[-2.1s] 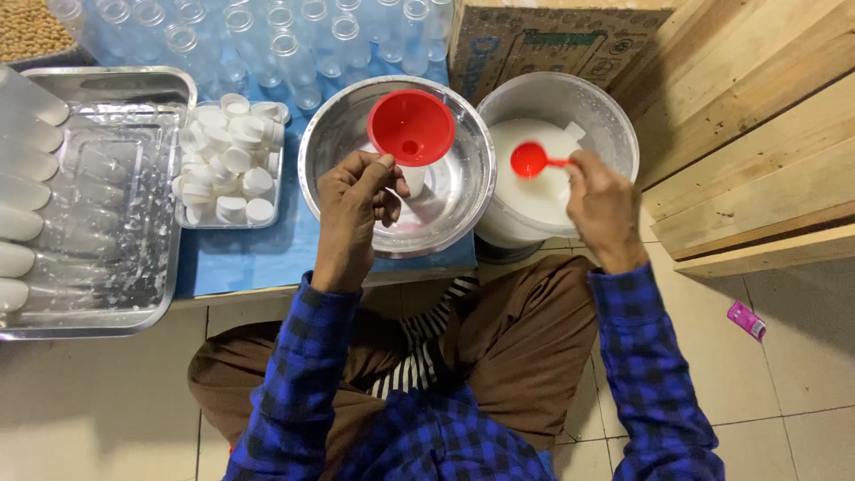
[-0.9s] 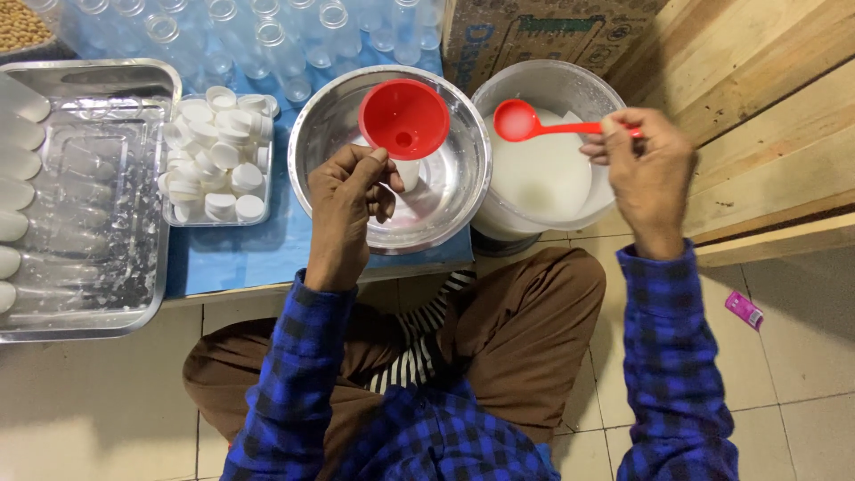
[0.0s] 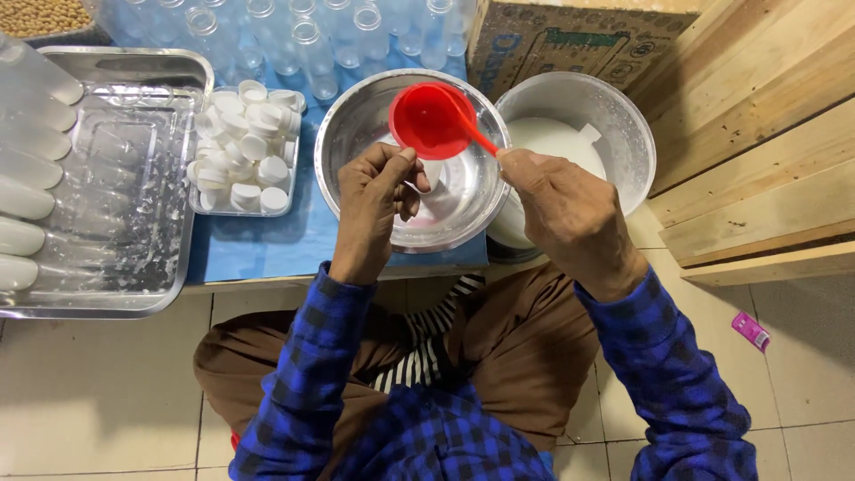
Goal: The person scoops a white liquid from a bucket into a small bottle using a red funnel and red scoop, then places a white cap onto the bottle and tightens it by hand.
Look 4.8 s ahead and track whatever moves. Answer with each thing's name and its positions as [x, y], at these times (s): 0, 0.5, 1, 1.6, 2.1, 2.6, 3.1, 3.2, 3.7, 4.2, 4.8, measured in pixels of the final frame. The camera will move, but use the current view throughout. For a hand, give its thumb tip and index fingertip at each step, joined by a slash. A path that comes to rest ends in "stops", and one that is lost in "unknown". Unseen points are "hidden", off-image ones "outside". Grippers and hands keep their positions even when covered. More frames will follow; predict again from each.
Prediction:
red plastic scoop: [474, 134] [579, 90] [520, 180] [556, 161] [576, 111] [477, 135] [520, 110] [559, 103] [520, 185] [546, 172] [578, 119]
right hand: [505, 162]/[489, 157] [644, 136]/[647, 119] [537, 185]/[539, 176] [587, 158]/[589, 155] [639, 109]/[643, 105] [511, 157]/[510, 151] [572, 151]/[578, 135] [622, 145]/[622, 130] [539, 190]/[539, 181] [565, 173]/[570, 168] [636, 120]/[637, 116]

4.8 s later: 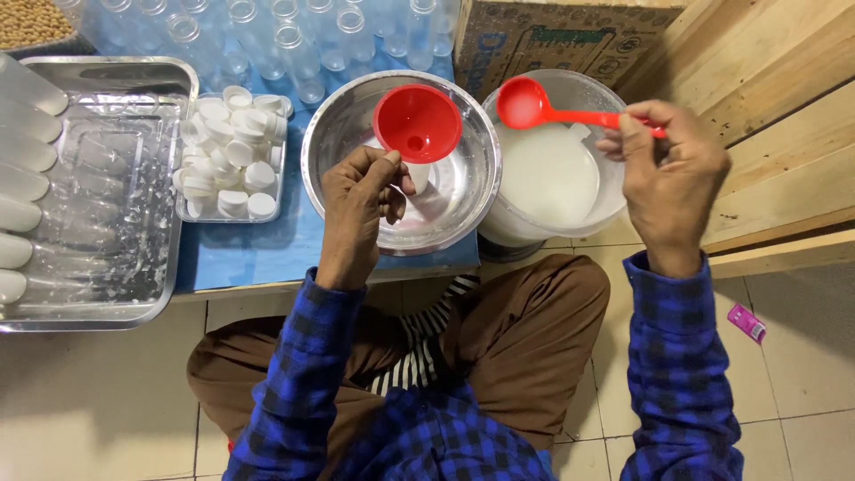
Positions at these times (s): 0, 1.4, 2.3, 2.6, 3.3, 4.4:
red plastic scoop: [565, 116] [557, 161] [530, 168] [546, 157] [541, 112] [468, 135]
right hand: [623, 115]/[624, 112] [583, 167]/[588, 163] [549, 169]/[551, 163] [586, 154]/[585, 150] [607, 109]/[615, 105] [529, 179]/[514, 170]

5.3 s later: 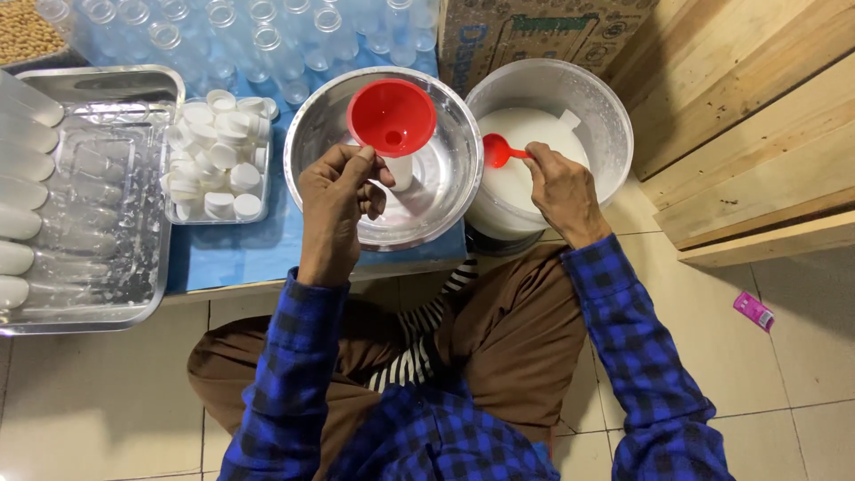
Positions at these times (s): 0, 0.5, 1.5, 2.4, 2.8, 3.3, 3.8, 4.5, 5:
red plastic scoop: [516, 154] [538, 133] [427, 134] [521, 161] [520, 164] [528, 156] [523, 95] [413, 132] [416, 134]
right hand: [524, 158]/[526, 152] [582, 127]/[579, 124] [460, 162]/[448, 157] [533, 163]/[538, 154] [532, 165]/[537, 158] [544, 155]/[549, 147] [586, 90]/[589, 89] [447, 162]/[439, 154] [466, 178]/[453, 168]

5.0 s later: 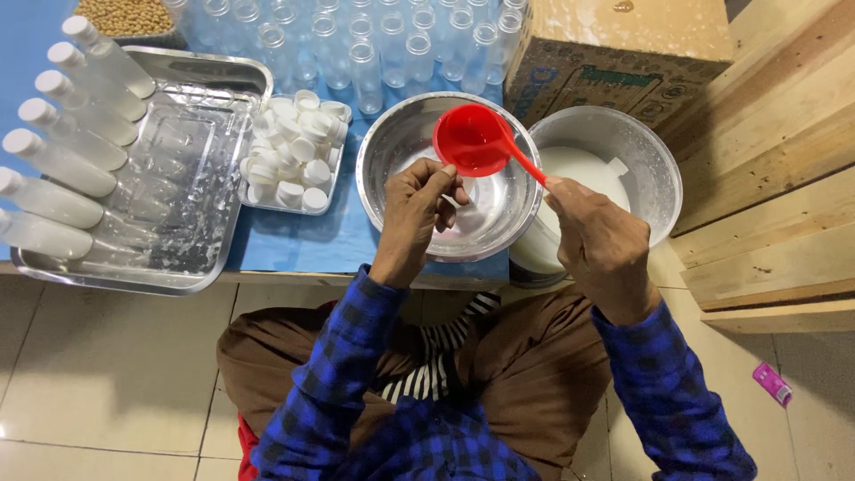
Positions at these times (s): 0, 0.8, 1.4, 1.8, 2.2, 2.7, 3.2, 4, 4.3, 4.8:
red plastic scoop: [513, 150] [521, 143] [462, 127] [484, 167] [484, 176] stops
red plastic funnel: [470, 143] [475, 126] [427, 127] [418, 149] [406, 137] stops
left hand: [451, 165]/[455, 181] [453, 151]/[458, 169] [415, 140]/[418, 154] [423, 171]/[418, 175] [386, 165]/[385, 161] [292, 150]/[260, 110] [299, 144]/[269, 109] [299, 152]/[268, 114] [300, 152]/[275, 115] [343, 147]/[287, 103]
right hand: [554, 195]/[544, 184] [557, 192]/[563, 176] [498, 137]/[507, 124] [490, 171]/[500, 163] [486, 153]/[494, 147] [327, 140]/[303, 117] [313, 141]/[295, 121] [325, 155]/[296, 119] [310, 142]/[294, 113] [320, 125]/[295, 91]

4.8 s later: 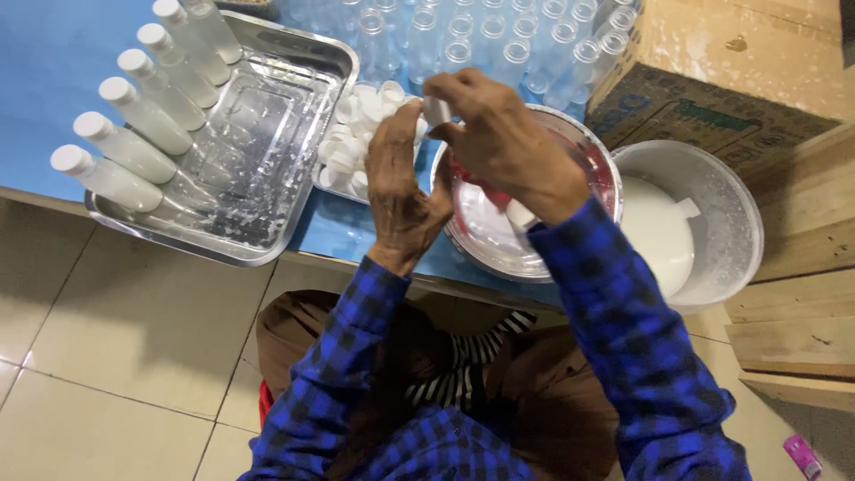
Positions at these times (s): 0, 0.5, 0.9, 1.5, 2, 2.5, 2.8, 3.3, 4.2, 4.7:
small clear plastic bottle: [522, 216] [545, 200] [546, 196] [547, 199] [548, 199] [548, 198] [549, 199] [549, 199] [554, 193] [558, 200]
white bottle cap: [436, 110] [586, 181] [570, 184] [571, 187] [575, 187] [574, 186] [574, 189] [571, 187] [578, 178] [573, 185]
left hand: [452, 156]/[418, 105] [564, 221]/[555, 171] [563, 208]/[564, 174] [561, 203]/[560, 190] [573, 209]/[557, 192] [565, 208]/[558, 190] [570, 204]/[560, 192] [567, 206]/[558, 192] [553, 214]/[566, 182] [546, 223]/[562, 180]
right hand: [436, 130]/[425, 93] [574, 203]/[573, 169] [554, 202]/[554, 177] [552, 200]/[553, 173] [568, 201]/[556, 177] [550, 198]/[567, 161] [566, 204]/[559, 181] [555, 201]/[560, 174] [554, 191]/[568, 167] [556, 206]/[565, 168]

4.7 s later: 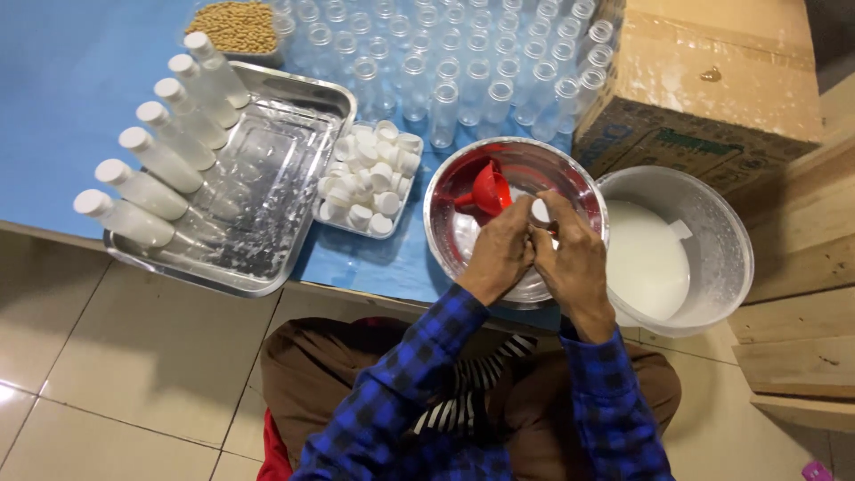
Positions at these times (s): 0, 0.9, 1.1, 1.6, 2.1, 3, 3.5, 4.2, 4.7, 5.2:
small clear plastic bottle: [534, 224] [314, 131] [263, 104] [272, 110] [246, 86] [238, 85] [248, 79] stops
white bottle cap: [542, 211] [310, 106] [260, 79] [256, 82] [228, 58] [225, 56] [230, 50] stops
small clear plastic bottle: [444, 115] [444, 115] [444, 115] [444, 115] [444, 115] [444, 115] [444, 115] [444, 115] [450, 98] [510, 131]
left hand: [528, 247]/[539, 205] [319, 157]/[310, 97] [283, 123]/[264, 92] [265, 151]/[274, 136] [266, 150]/[254, 111] [271, 153]/[253, 113] [280, 159]/[267, 141] [412, 105]/[417, 77] [441, 113]/[445, 79] [498, 148]/[513, 110]
right hand: [533, 230]/[537, 194] [320, 137]/[303, 86] [273, 110]/[263, 67] [264, 100]/[261, 73] [236, 76]/[239, 55] [229, 78]/[234, 52] [279, 87]/[271, 75] [445, 94]/[461, 66] [450, 99]/[462, 74] [506, 135]/[515, 100]

